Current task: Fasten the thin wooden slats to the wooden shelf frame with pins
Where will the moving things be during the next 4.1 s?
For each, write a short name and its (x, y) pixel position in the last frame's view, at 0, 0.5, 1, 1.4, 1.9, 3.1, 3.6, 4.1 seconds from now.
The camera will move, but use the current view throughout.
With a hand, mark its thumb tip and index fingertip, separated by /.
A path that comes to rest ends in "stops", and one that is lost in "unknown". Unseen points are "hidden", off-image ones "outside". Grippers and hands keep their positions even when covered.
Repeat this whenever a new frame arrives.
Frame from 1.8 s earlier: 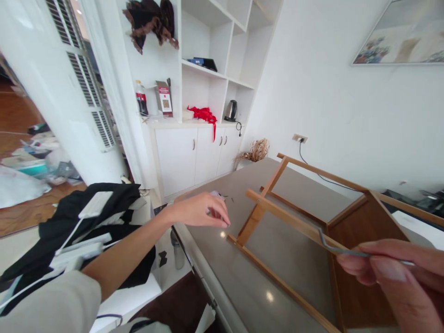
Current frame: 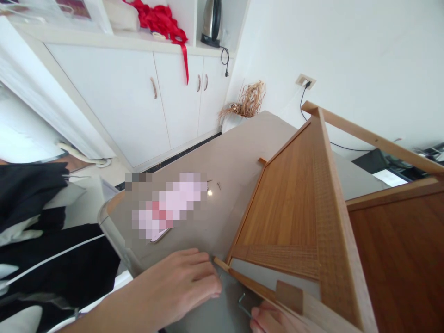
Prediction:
small metal hex key: hidden hidden (241, 295) (241, 300) (241, 300) (242, 318) (235, 315) (232, 315)
left hand: (213, 291)/(213, 298) (223, 291)/(219, 294) (223, 281)/(223, 271) (224, 285)/(218, 284) (221, 287)/(218, 285) (222, 291)/(220, 286) (224, 294)/(220, 286) (226, 291)/(222, 281)

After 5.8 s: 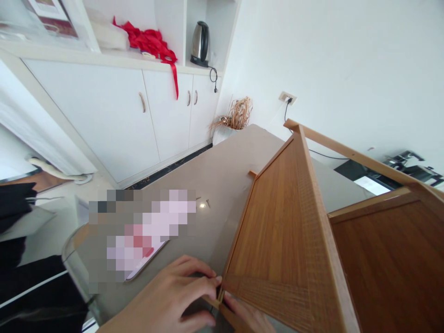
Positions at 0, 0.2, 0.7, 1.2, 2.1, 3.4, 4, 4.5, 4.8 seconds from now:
small metal screw: hidden hidden hidden hidden (213, 325) (215, 329) (216, 327) outside outside
left hand: (209, 316)/(214, 305) (211, 316)/(215, 305) (212, 326)/(213, 324) (204, 329)/(213, 329) outside/(217, 300) outside/(217, 309) outside/(217, 308) outside/(218, 309) outside/(218, 308)
right hand: (230, 320)/(220, 299) (224, 332)/(218, 318) outside outside outside outside outside outside outside

